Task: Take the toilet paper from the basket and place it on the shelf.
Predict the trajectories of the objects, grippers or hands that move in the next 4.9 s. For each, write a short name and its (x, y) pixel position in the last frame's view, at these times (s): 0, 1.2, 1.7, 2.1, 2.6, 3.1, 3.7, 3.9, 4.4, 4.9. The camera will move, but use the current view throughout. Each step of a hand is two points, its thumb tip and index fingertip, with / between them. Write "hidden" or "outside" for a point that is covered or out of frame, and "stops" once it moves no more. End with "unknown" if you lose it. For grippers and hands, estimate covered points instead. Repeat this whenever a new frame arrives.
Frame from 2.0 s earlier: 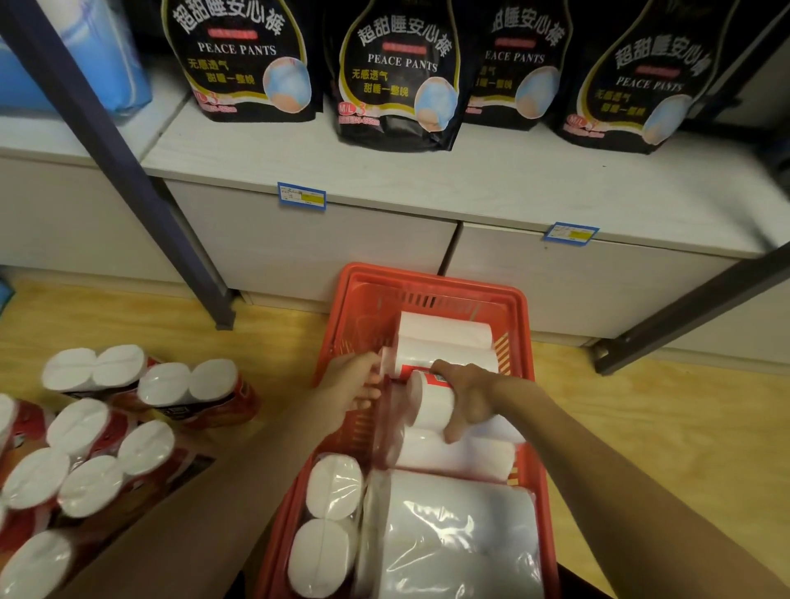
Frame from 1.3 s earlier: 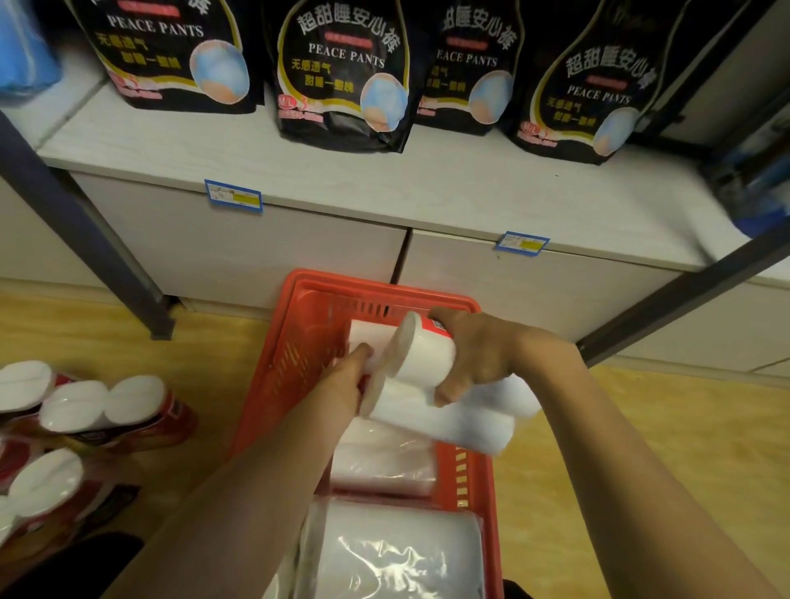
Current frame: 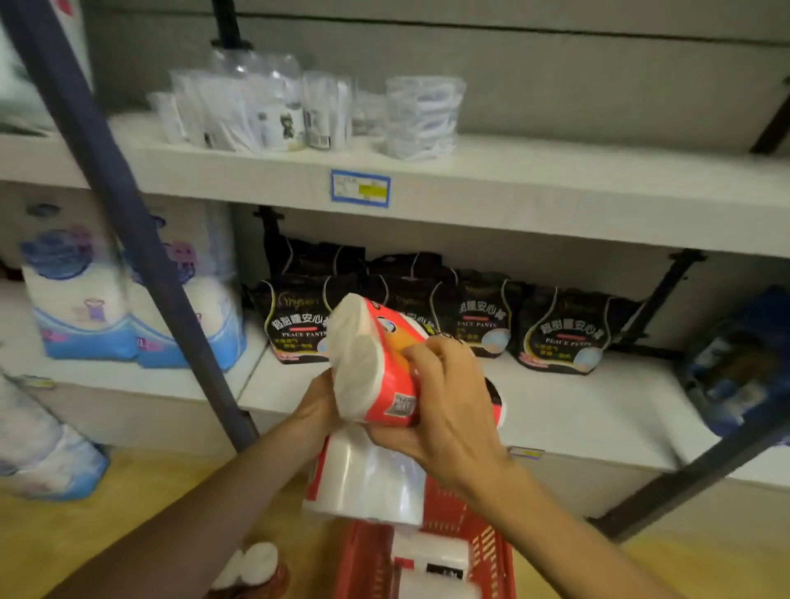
red and black two-roll toilet paper pack: (401, 364) hidden hidden hidden hidden outside outside hidden hidden hidden

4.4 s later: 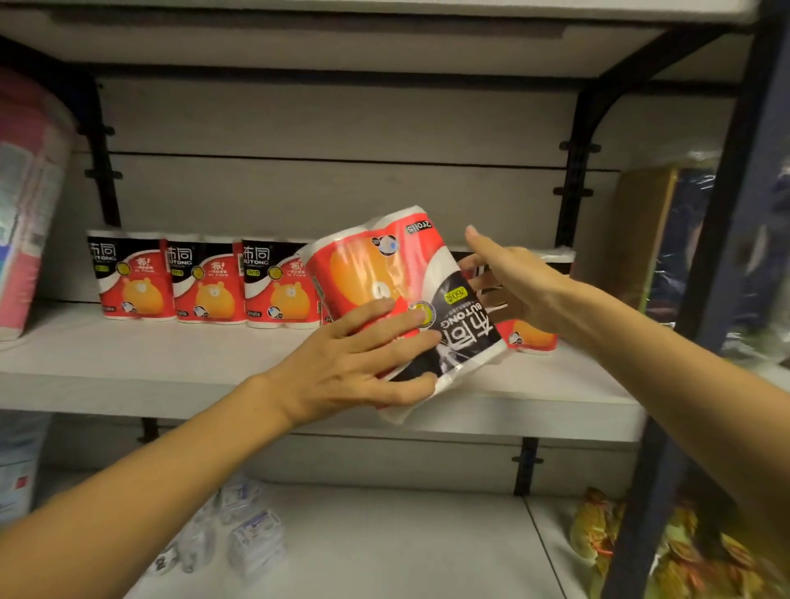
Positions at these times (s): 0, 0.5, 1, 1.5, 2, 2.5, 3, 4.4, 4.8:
red and black two-roll toilet paper pack: (401, 303) (377, 285) (432, 266) (431, 294) (433, 296) (441, 297) (443, 299) hidden hidden
left hand: (408, 354)/(433, 363) (413, 314)/(434, 287) (389, 344)/(427, 323) (370, 341)/(386, 320) (365, 335)/(374, 318) (357, 337)/(366, 323) (338, 354)/(349, 338) outside outside
right hand: (465, 230)/(454, 277) (413, 263)/(417, 286) (430, 245)/(440, 214) (421, 272)/(417, 248) (432, 271)/(418, 236) (410, 297)/(408, 244) (381, 273)/(393, 263) outside outside

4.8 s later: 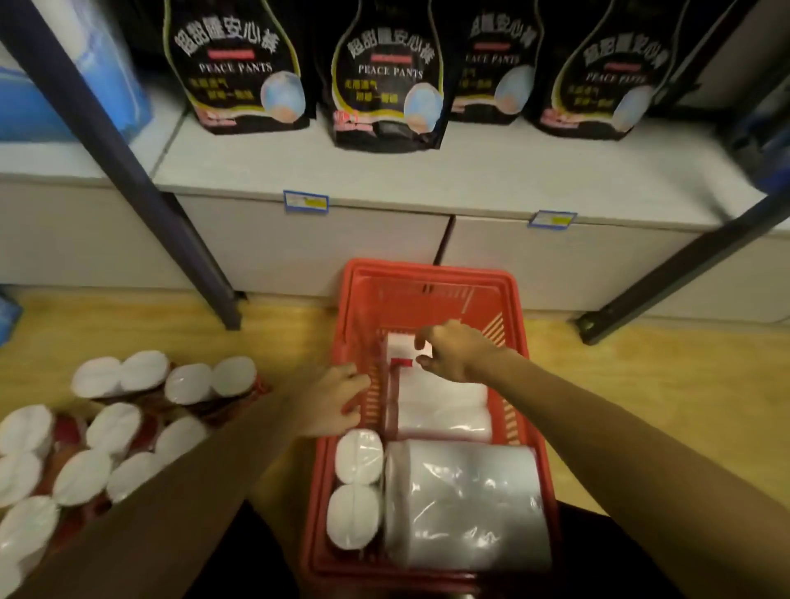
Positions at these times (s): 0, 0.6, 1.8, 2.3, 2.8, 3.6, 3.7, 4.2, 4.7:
red and black two-roll toilet paper pack: (467, 504) (465, 506) (598, 211) hidden hidden hidden hidden hidden hidden
red and black two-roll toilet paper pack: (357, 489) (355, 495) (382, 175) hidden hidden hidden hidden hidden hidden
left hand: (354, 410)/(354, 401) (391, 471)/(373, 425) (406, 258)/(398, 217) unknown
right hand: (418, 358)/(417, 345) (439, 489)/(420, 436) (481, 224)/(484, 172) unknown

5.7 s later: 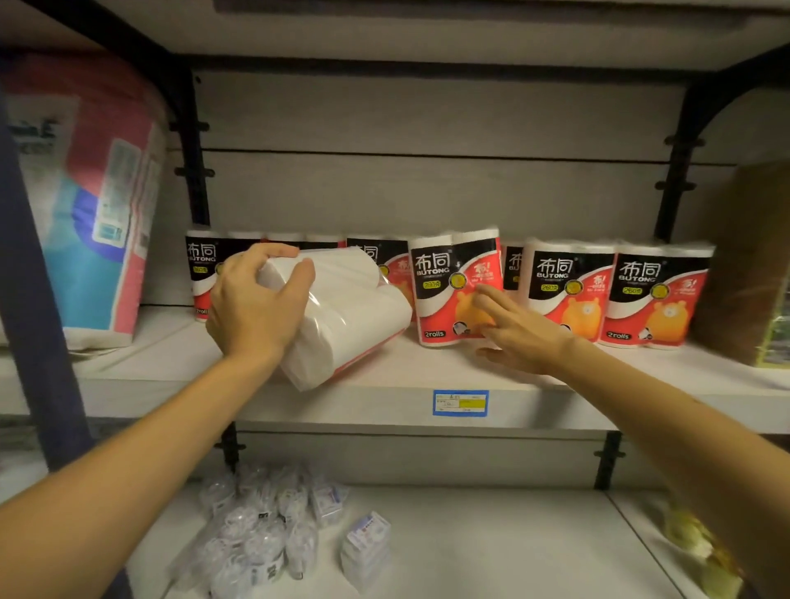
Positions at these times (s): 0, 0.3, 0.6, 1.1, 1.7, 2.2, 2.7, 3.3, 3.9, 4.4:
red and black two-roll toilet paper pack: (457, 288) (467, 288) (469, 286) (471, 287) (472, 330) stops
red and black two-roll toilet paper pack: (339, 315) (346, 313) (351, 318) (341, 312) (373, 297) (406, 336) (390, 312) (389, 266) (368, 278) (375, 286)
left hand: (302, 261)/(291, 254) (314, 258)/(302, 253) (325, 266)/(315, 257) (326, 270)/(317, 253) (377, 369)/(390, 389) (363, 385)/(378, 397) (321, 343)/(356, 366) (295, 316)/(301, 275) (257, 357)/(267, 317) (283, 343)/(283, 320)
right hand: (490, 357)/(484, 327) (457, 331)/(422, 306) (439, 334)/(420, 307) (437, 318)/(424, 286) (451, 219)/(427, 278) (391, 324)/(363, 256) (373, 308)/(364, 259) (395, 255)/(439, 185) (372, 276)/(398, 244) (390, 281)/(402, 255)

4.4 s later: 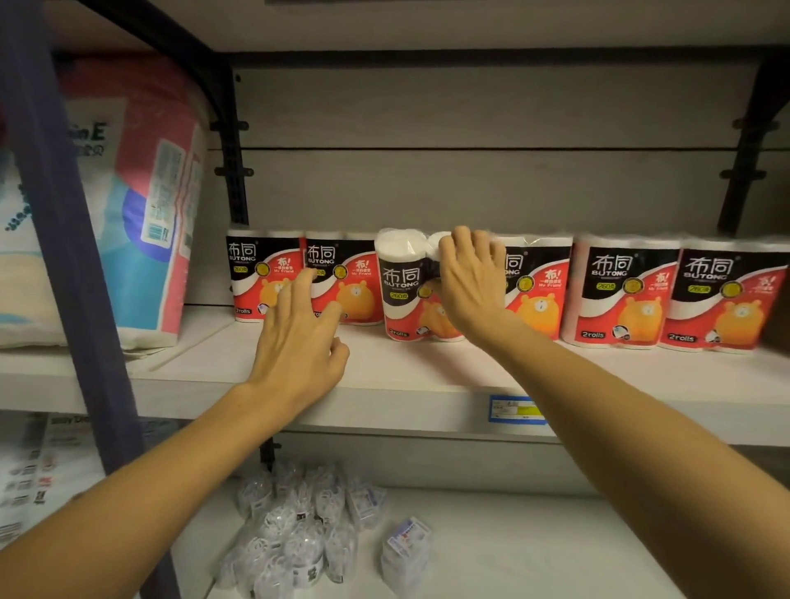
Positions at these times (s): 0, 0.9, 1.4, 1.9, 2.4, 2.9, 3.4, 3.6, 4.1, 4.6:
left hand: (331, 344)/(330, 320) (424, 343)/(419, 314) (482, 490)/(480, 472) outside outside outside outside outside outside outside
right hand: (436, 280)/(450, 252) (448, 292)/(444, 241) (504, 413)/(513, 418) outside outside outside outside outside outside outside

